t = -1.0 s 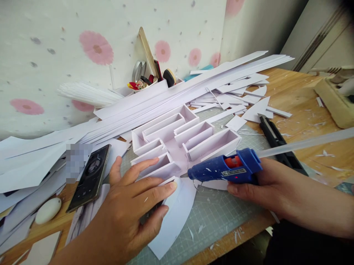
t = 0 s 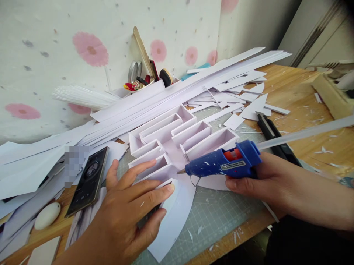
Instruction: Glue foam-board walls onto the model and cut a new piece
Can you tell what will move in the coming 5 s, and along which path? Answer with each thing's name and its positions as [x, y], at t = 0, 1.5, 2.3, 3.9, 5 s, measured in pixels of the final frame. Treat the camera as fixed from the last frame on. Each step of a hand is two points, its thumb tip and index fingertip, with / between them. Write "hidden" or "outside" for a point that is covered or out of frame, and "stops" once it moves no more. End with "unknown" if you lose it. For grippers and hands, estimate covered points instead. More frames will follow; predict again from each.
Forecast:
blue hot glue gun: hidden [217, 155] [219, 161] [277, 130] hidden
left hand: [152, 205]/[172, 193] [150, 206]/[171, 193] [152, 206]/[172, 193] [117, 195]/[126, 186] [127, 189]/[134, 181]

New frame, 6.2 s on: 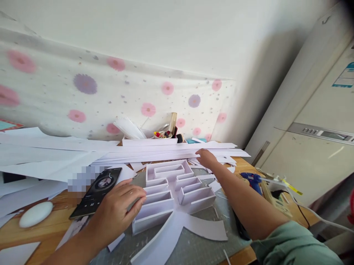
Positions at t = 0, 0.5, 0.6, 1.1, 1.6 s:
long white foam-board strip: hidden hidden hidden [173, 149] [179, 145]
right hand: [196, 157]/[196, 154] [208, 174]/[210, 173] [205, 170]/[206, 169] [182, 155]/[181, 151] [188, 144]/[188, 142]

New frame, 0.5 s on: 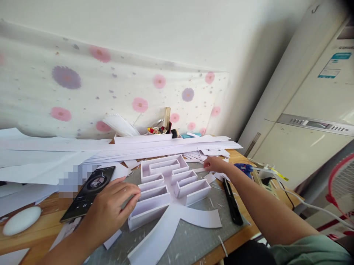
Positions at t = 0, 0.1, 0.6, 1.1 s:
long white foam-board strip: hidden hidden [168, 146] [174, 141]
right hand: [204, 168]/[205, 167] [200, 164]/[202, 162] [177, 151]/[176, 146] [183, 139]/[183, 137]

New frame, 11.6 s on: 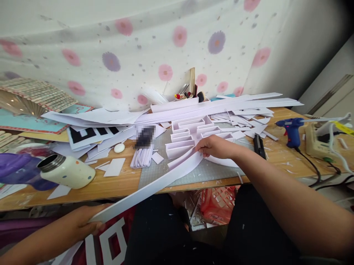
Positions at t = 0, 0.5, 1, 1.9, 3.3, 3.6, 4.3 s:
black utility knife: [259, 146] [259, 146] [259, 146] [259, 146] [214, 191] [200, 192] [191, 195]
long white foam-board strip: [149, 188] [151, 187] [152, 185] [119, 208] [69, 236] [60, 243] [57, 244]
right hand: [202, 150]/[195, 155] [205, 153]/[197, 157] [204, 153]/[198, 156] [203, 152]/[196, 157] [205, 204]/[204, 186] [189, 197]/[185, 193] [182, 198]/[176, 197]

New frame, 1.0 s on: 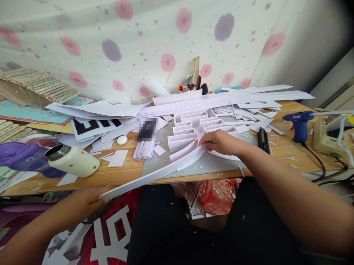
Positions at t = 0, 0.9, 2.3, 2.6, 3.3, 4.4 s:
black utility knife: [263, 141] [263, 141] [215, 182] [201, 182] [192, 185] [253, 137]
long white foam-board strip: [154, 175] [123, 195] [78, 219] [70, 224] [67, 225] [78, 224]
left hand: [109, 196]/[116, 197] [164, 174]/[160, 174] [162, 175]/[163, 171] [161, 175]/[164, 171] [161, 175]/[163, 172] [158, 179]/[157, 175]
right hand: [206, 145]/[199, 149] [205, 145]/[198, 149] [205, 193]/[205, 177] [190, 187]/[186, 183] [183, 188]/[177, 187] [252, 142]/[241, 137]

